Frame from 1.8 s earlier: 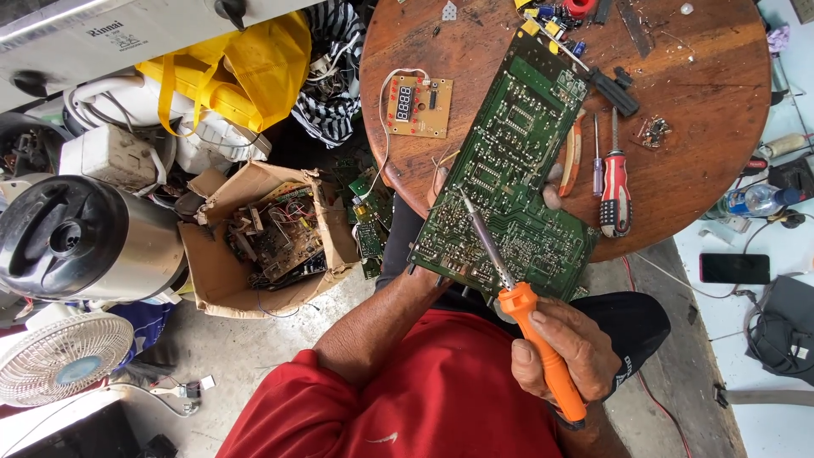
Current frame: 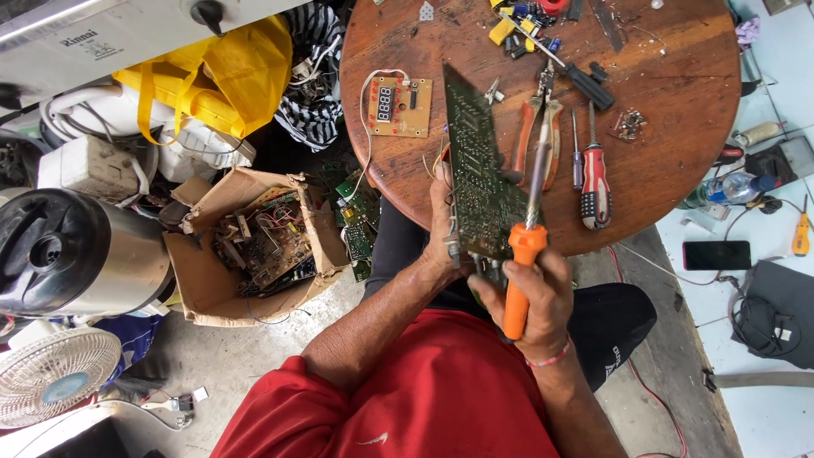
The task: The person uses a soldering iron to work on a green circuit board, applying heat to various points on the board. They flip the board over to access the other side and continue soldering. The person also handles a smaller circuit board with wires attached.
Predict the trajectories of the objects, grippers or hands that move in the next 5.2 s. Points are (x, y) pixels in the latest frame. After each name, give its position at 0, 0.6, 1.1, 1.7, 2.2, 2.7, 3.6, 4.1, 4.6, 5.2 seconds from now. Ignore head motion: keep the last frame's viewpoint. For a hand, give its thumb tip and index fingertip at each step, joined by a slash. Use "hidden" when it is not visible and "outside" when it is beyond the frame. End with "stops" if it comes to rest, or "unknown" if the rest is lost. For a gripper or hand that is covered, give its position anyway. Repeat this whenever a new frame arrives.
orange-handled soldering iron: (527, 244) (564, 213) (555, 215) (517, 233) (504, 285) (508, 285) (491, 298) stops
large L-shaped green circuit board: (481, 178) (485, 181) (482, 181) (462, 178) (459, 193) stops
left hand: (447, 162)/(512, 166) (473, 185)/(458, 162) (466, 177)/(463, 167) (447, 185)/(435, 176) (424, 215)/(420, 204) (412, 206)/(421, 205) (422, 217)/(425, 208) (422, 217)/(424, 210) stops
right hand: (479, 279)/(513, 262) (525, 241)/(548, 230) (520, 241)/(539, 229) (488, 258)/(503, 248) (500, 332)/(512, 300) (509, 320)/(515, 296) (493, 332)/(501, 307) (487, 328)/(495, 303) stops

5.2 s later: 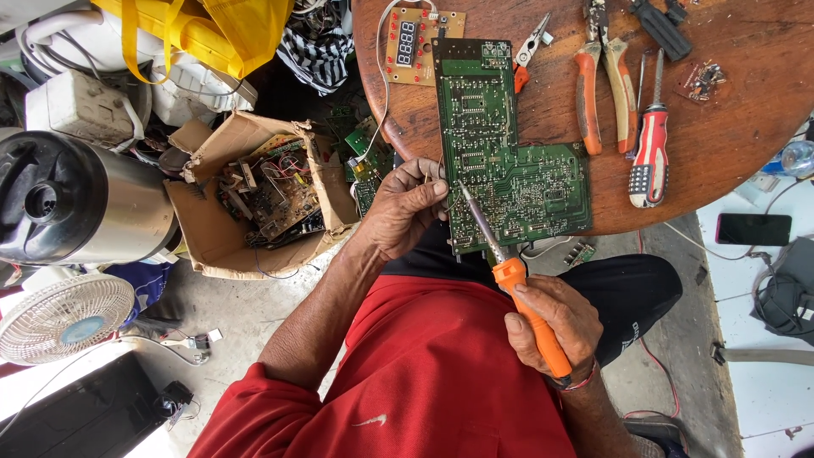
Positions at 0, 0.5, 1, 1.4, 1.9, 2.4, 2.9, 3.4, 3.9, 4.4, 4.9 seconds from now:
orange-handled soldering iron: (513, 279) (515, 250) (514, 279) (509, 276) (514, 276) (513, 215) (510, 202) (535, 209) (561, 226) (587, 235) (591, 239)
large L-shaped green circuit board: (496, 163) (497, 163) (492, 161) (491, 159) (495, 160) (490, 166) (462, 174) (484, 179) (588, 230) stops
small blue capacitor: hidden hidden hidden hidden hidden (431, 167) (420, 159) (439, 166) (455, 170) (480, 179) (479, 164)
left hand: (444, 187)/(442, 179) (443, 179)/(448, 172) (443, 178)/(445, 175) (443, 179)/(446, 176) (441, 177)/(444, 173) (426, 170)/(423, 163) (424, 167)/(398, 138) (437, 174)/(425, 153) (443, 167)/(455, 161) (476, 176)/(490, 175) (470, 166)/(483, 162)
right hand: (512, 315)/(522, 289) (492, 295)/(507, 269) (513, 312)/(524, 289) (508, 307)/(519, 284) (510, 309)/(520, 288) (472, 250)/(499, 228) (480, 232)/(497, 214) (500, 241)/(519, 225) (524, 253)/(545, 240) (546, 262)/(571, 250) (551, 267)/(576, 255)

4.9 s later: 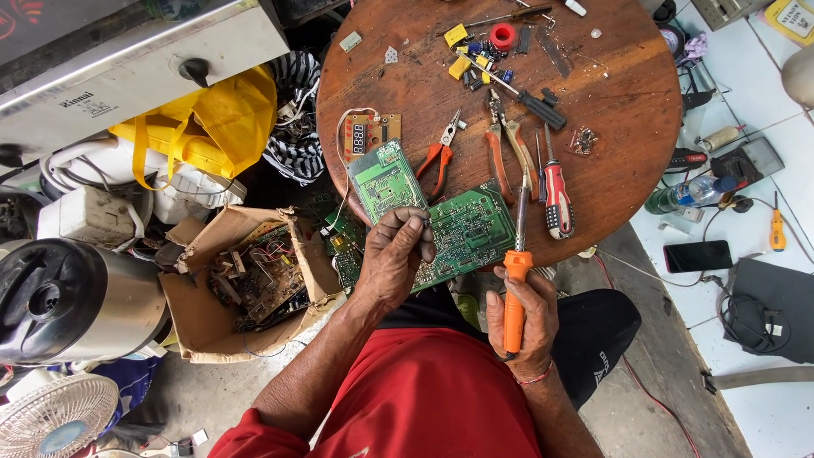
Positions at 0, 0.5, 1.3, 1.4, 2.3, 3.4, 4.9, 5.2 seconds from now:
orange-handled soldering iron: (518, 265) (524, 266) (529, 270) (536, 271) (504, 264) (516, 252) (665, 202) (676, 212)
large L-shaped green circuit board: (430, 223) (430, 223) (430, 223) (430, 223) (404, 211) (411, 210) (537, 169) (545, 197)
small blue capacitor: (422, 218) (431, 209) (439, 199) hidden hidden hidden hidden hidden
left hand: (415, 219)/(426, 215) (420, 207)/(434, 205) (433, 196)/(442, 191) (448, 177)/(447, 167) (354, 174)/(355, 163) (429, 230)/(433, 202) (488, 208)/(469, 174) (499, 208)/(486, 173)
right hand: (493, 293)/(508, 279) (499, 295)/(518, 281) (504, 297)/(520, 284) (511, 299)/(526, 285) (471, 301)/(482, 284) (465, 287)/(496, 272) (662, 236)/(676, 212) (660, 254)/(681, 233)

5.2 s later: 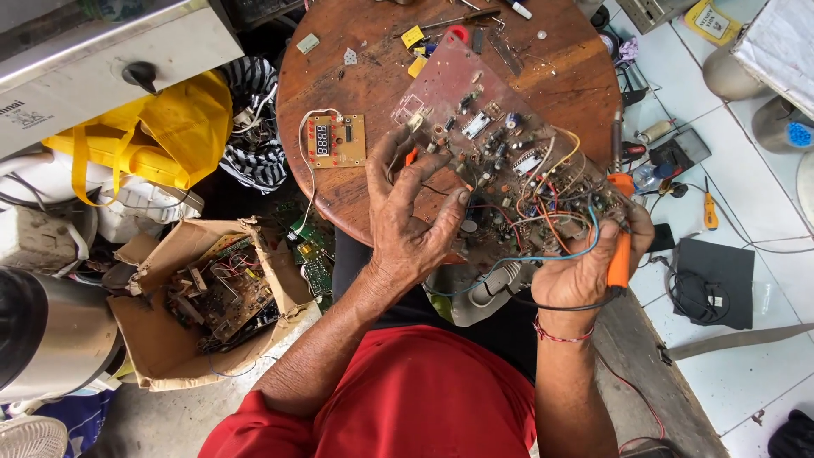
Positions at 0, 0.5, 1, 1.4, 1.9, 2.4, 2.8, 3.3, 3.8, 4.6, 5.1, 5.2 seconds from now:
orange-handled soldering iron: (621, 187) (619, 194) (626, 211) (619, 214) (587, 251) (497, 298) (476, 296) (457, 298) (446, 274) stops
large L-shaped green circuit board: (502, 155) (505, 157) (498, 166) (490, 168) (460, 190) (440, 202) (435, 210) (419, 224) (400, 219) stops
left hand: (462, 192)/(447, 159) (471, 198)/(454, 164) (474, 193)/(460, 178) (465, 190)/(455, 179) (458, 190)/(443, 178) (434, 208)/(431, 191) (384, 227)/(399, 219) (343, 223)/(365, 223) (354, 226)/(364, 234) stops
right hand: (611, 226)/(627, 206) (611, 229)/(623, 208) (593, 252)/(618, 236) (577, 258)/(609, 241) (499, 282)/(562, 274) (463, 329)/(465, 299) (432, 317)/(438, 323) (432, 310)/(423, 322) (422, 304)/(424, 293) (450, 297)/(453, 275) stops

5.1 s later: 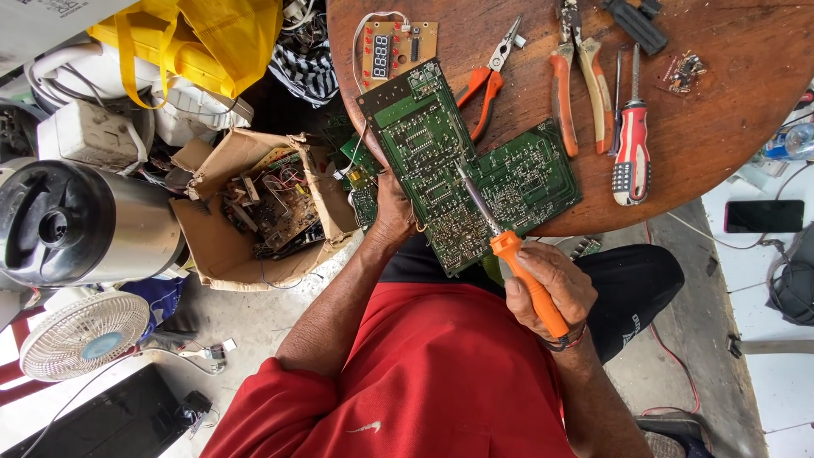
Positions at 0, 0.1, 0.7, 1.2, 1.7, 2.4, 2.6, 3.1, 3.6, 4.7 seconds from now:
left hand: (406, 169)/(412, 175) (407, 170)/(413, 175) (413, 173)/(416, 176) (418, 174)/(419, 175) (422, 174)/(420, 173) (431, 176)/(427, 172) (433, 176)/(428, 171) (437, 176)/(431, 170) (445, 165)/(434, 169) (431, 170)/(421, 182)

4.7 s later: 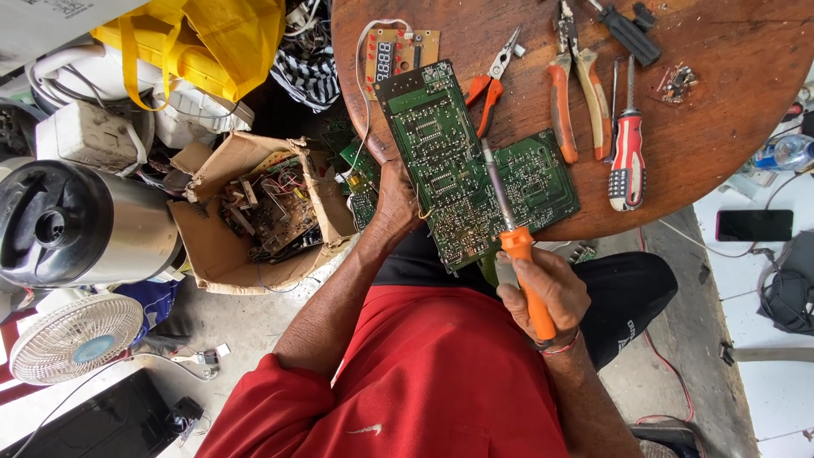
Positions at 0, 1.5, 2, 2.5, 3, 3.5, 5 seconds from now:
orange-handled soldering iron: (516, 244) (483, 219) (523, 214) (510, 182) (516, 194) (531, 191) (511, 203)
small black capacitor: hidden (403, 200) (425, 214) (465, 231) (472, 235) (474, 242) (483, 250)
left hand: (431, 176)/(421, 188) (418, 208)/(403, 203) (433, 222)/(419, 210) (464, 231)/(457, 229) (470, 233)/(466, 231) (474, 245)/(477, 226) (483, 255)/(486, 239)
right hand: (501, 286)/(513, 261) (446, 255)/(468, 236) (475, 260)/(507, 239) (491, 231)/(515, 210) (488, 242)/(516, 222) (504, 239)/(530, 222) (501, 243)/(509, 225)

